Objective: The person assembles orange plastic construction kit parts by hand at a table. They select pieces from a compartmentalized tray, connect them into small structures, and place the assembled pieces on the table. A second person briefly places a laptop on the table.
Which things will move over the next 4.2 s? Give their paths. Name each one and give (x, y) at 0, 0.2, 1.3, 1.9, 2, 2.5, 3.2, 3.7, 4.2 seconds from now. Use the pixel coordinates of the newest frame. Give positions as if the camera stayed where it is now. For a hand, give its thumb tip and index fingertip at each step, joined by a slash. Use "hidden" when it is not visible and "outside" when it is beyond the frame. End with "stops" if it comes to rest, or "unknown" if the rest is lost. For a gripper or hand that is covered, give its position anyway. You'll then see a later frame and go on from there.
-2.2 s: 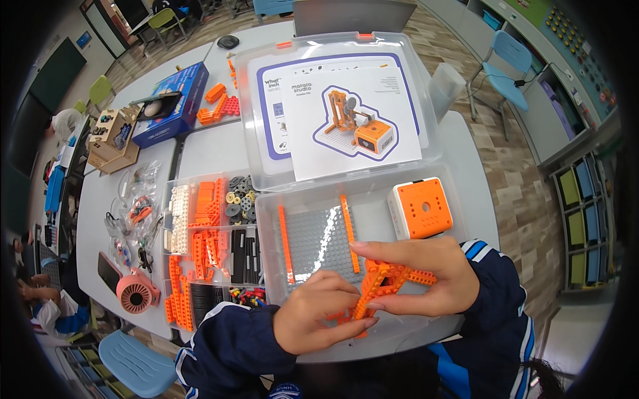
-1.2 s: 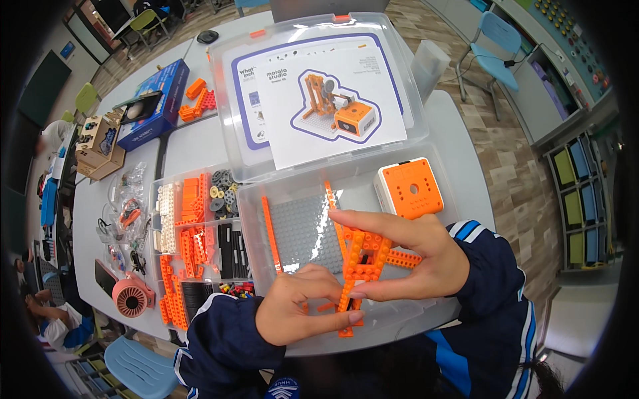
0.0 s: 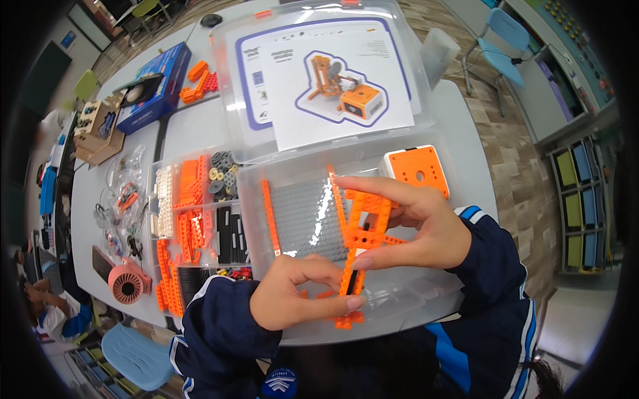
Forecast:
orange brick frame assembly: (362, 239) (370, 242) (369, 247) (365, 249) (366, 249) (365, 250) (364, 249) (370, 248) (374, 253)
left hand: (360, 308)/(353, 298) (368, 306)/(353, 296) (229, 248)/(228, 246) (229, 245)/(224, 241) (230, 245)/(224, 241) (236, 248)/(220, 243) (227, 214)/(217, 217) (220, 218)/(215, 221) (346, 263)/(345, 256)
right hand: (361, 266)/(338, 180) (369, 262)/(344, 185) (374, 258)/(343, 207) (373, 263)/(340, 213) (372, 263)/(339, 214) (371, 258)/(338, 216) (372, 259)/(336, 222) (369, 264)/(337, 201) (379, 281)/(338, 197)

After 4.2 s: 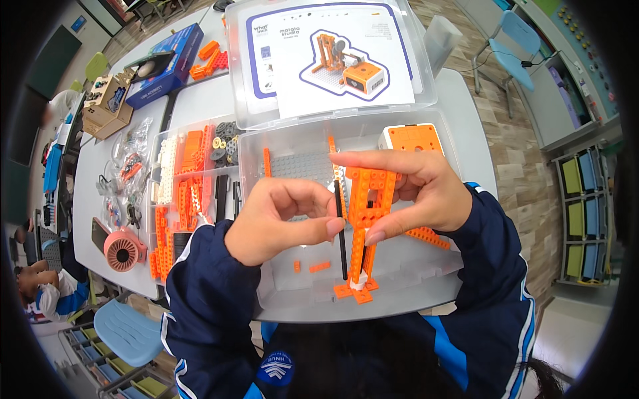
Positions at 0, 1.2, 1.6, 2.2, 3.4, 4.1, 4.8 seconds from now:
orange brick frame assembly: (367, 216) (371, 200) (370, 187) (367, 190) (367, 181) (364, 187) (358, 180)
long black axle rod: (341, 229) (331, 254) (343, 268) (347, 264) (344, 262) (340, 271) (345, 263)
left hand: (338, 226)/(338, 220) (325, 256)/(334, 242) (337, 272)/(340, 264) (339, 270)/(342, 262) (336, 269)/(344, 257) (329, 278)/(334, 268) (339, 274)/(332, 264)
right hand: (372, 247)/(334, 158) (366, 224)/(345, 146) (364, 209)/(350, 134) (361, 210)/(349, 138) (366, 190)/(350, 138) (365, 207)/(347, 134) (369, 174)/(352, 127)

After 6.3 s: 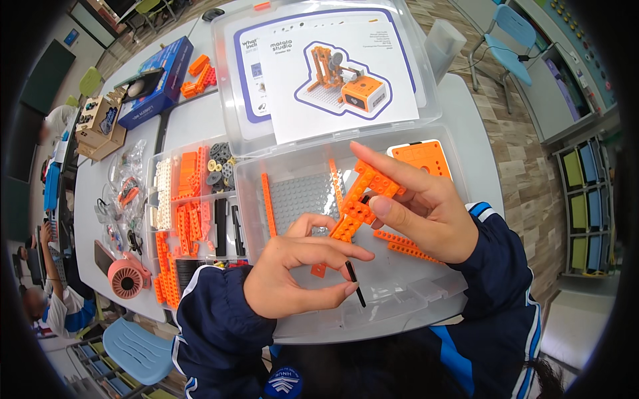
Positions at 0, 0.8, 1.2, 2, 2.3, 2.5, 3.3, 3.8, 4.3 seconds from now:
orange brick frame assembly: (357, 207) (358, 211) (368, 211) (368, 209) (369, 211) (370, 212) (366, 220) (370, 221) (370, 230)
long black axle rod: (355, 283) (359, 285) (363, 284) (361, 285) (361, 288) (360, 288) (360, 291) (347, 288) (330, 256)
left hand: (349, 295)/(349, 284) (352, 296)/(357, 282) (354, 292)/(355, 282) (352, 295)/(357, 283) (353, 297)/(358, 285) (352, 298)/(357, 286) (352, 298)/(359, 288) (340, 295)/(339, 285) (325, 251)/(324, 244)
right hand: (374, 207)/(355, 151) (368, 226)/(354, 151) (372, 235)/(360, 149) (371, 235)/(357, 149) (370, 234)/(357, 149) (371, 241)/(357, 152) (367, 248)/(348, 162) (370, 247)/(349, 164) (370, 252)/(346, 169)

